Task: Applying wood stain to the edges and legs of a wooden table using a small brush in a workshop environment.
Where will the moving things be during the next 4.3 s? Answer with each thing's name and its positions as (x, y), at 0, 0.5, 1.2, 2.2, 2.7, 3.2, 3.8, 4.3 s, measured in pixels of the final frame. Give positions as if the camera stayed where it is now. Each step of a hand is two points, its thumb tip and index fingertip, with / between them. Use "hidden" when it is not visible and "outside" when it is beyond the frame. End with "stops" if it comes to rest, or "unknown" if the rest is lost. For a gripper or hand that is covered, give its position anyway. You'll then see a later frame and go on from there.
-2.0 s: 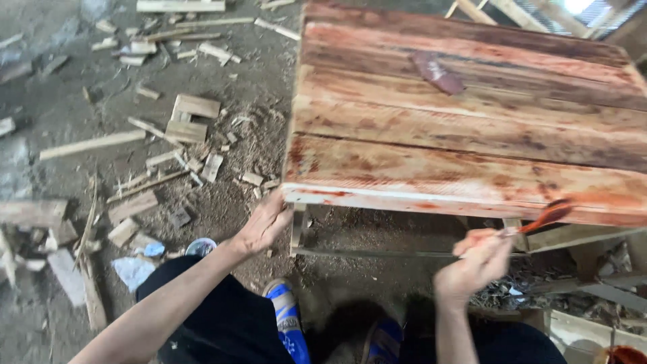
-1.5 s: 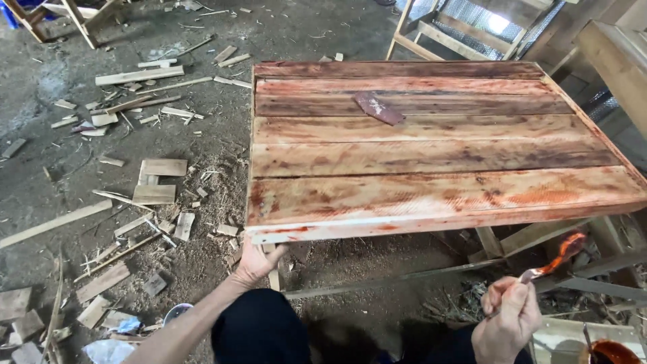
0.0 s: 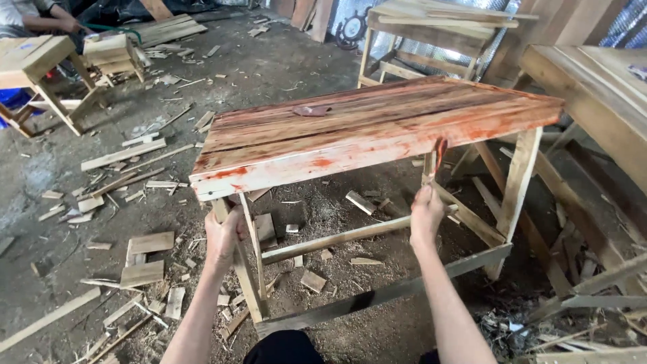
small stain brush: (436, 165) (413, 180) (416, 175) (427, 174) (397, 179) (319, 204) (301, 193) (248, 202)
left hand: (242, 211)/(240, 215) (243, 213)/(242, 227) (236, 217)/(236, 228) (245, 218)/(243, 225) (248, 219)/(246, 222) (253, 215)/(250, 216) (249, 218)/(246, 214) (252, 218)/(250, 211)
right hand: (412, 197)/(403, 194) (403, 205)/(394, 208) (405, 194)/(394, 205) (406, 199)/(397, 213) (376, 213)/(369, 225) (336, 223)/(329, 237) (303, 220)/(302, 239) (267, 224)/(278, 249)

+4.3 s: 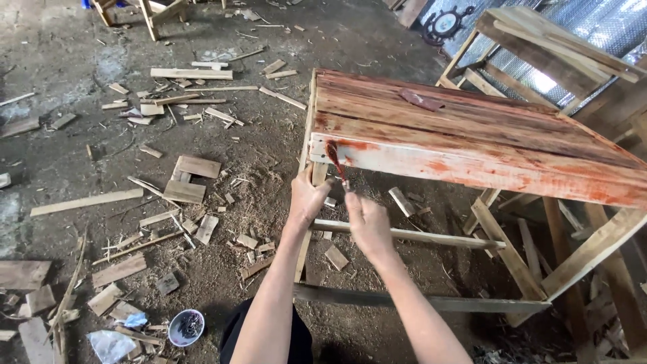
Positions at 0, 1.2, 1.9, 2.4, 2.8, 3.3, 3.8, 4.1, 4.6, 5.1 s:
small stain brush: (339, 167) (352, 172) (352, 184) (427, 182) (446, 188) (412, 185) (429, 193) (392, 182) (455, 187) (556, 200)
right hand: (352, 195)/(349, 222) (356, 200)/(352, 223) (359, 207)/(352, 230) (402, 206)/(386, 219) (418, 210)/(407, 225) (401, 206)/(391, 218) (408, 211)/(394, 217) (390, 203)/(379, 218) (446, 207)/(432, 219) (525, 214)/(504, 227)

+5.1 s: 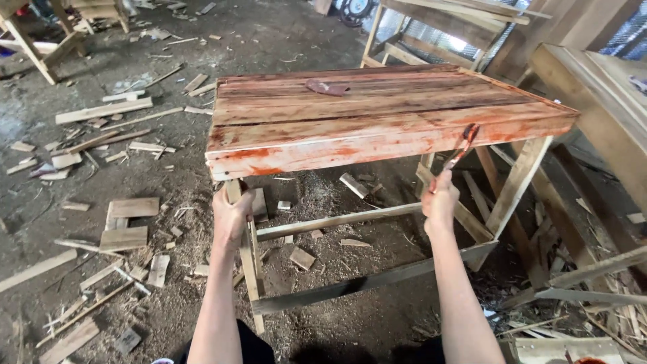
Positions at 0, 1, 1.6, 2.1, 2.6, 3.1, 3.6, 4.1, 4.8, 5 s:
stained wooden plank table: (382, 142) (381, 139) (378, 126) (376, 120) (378, 121) (368, 123) (376, 125) (374, 127) (363, 134) (368, 133)
small stain brush: (461, 150) (355, 165) (387, 144) (395, 143) (322, 153) (296, 160) (303, 164) (264, 171) (279, 173) (247, 170)
left hand: (253, 192)/(250, 190) (255, 188)/(250, 190) (251, 177)/(247, 179) (251, 176)/(251, 175) (258, 177)/(257, 171) (253, 181)/(252, 176) (255, 182)/(253, 177) (259, 184)/(256, 180) (251, 188)/(250, 184) (257, 188)/(255, 184)
right hand: (440, 169)/(425, 186) (356, 193)/(355, 204) (380, 164)/(370, 178) (376, 168)/(365, 179) (319, 178)/(309, 196) (302, 179)/(301, 194) (310, 186)/(308, 193) (280, 180)/(285, 192) (285, 184)/(291, 199) (266, 184)/(278, 196)

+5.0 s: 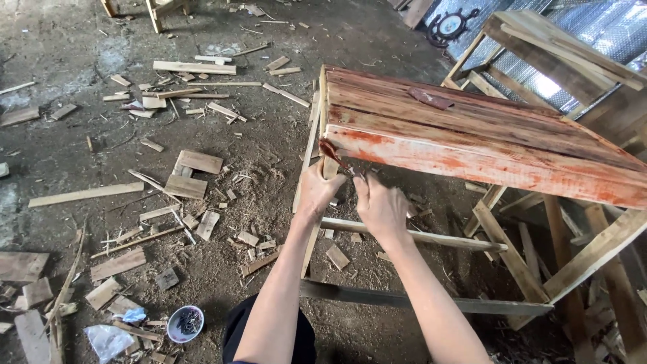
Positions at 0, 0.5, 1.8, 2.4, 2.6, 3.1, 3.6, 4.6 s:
stained wooden plank table: (481, 161) (479, 161) (480, 164) (482, 165) (483, 166) (481, 167) (479, 151) (487, 134)
small stain brush: (341, 162) (329, 163) (408, 173) (366, 165) (366, 169) (354, 165) (444, 170) (555, 175)
left hand: (348, 181)/(346, 176) (349, 174)/(346, 171) (348, 183)/(343, 179) (341, 182)/(337, 177) (341, 182)/(337, 177) (341, 184)/(337, 177) (335, 168)/(333, 170) (333, 156)/(329, 163)
right hand: (357, 180)/(359, 195) (348, 182)/(355, 191) (406, 195)/(393, 212) (372, 194)/(363, 218) (372, 189)/(360, 211) (365, 191)/(355, 217) (444, 194)/(429, 202) (526, 191)/(506, 203)

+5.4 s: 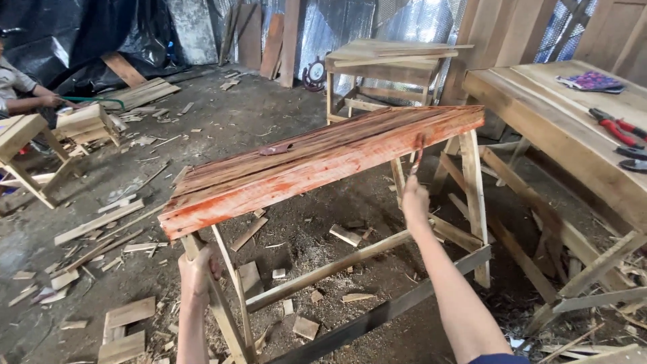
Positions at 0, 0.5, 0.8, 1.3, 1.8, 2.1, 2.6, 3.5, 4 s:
small stain brush: (417, 159) (394, 169) (270, 221) (244, 228) (224, 236) (251, 225) (225, 235) (403, 167) (417, 160)
right hand: (409, 177)/(400, 198) (377, 195)/(368, 207) (288, 237)/(288, 253) (258, 253)/(261, 263) (240, 250)/(255, 264) (261, 244)/(277, 255) (242, 245)/(256, 255) (398, 187)/(392, 201) (420, 181)/(415, 200)

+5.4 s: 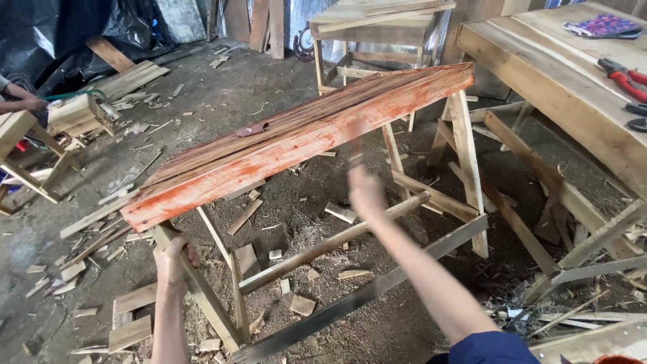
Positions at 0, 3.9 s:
stained wooden plank table: (308, 139) (299, 185)
small stain brush: (356, 146) outside
right hand: (361, 172)/(353, 190) outside

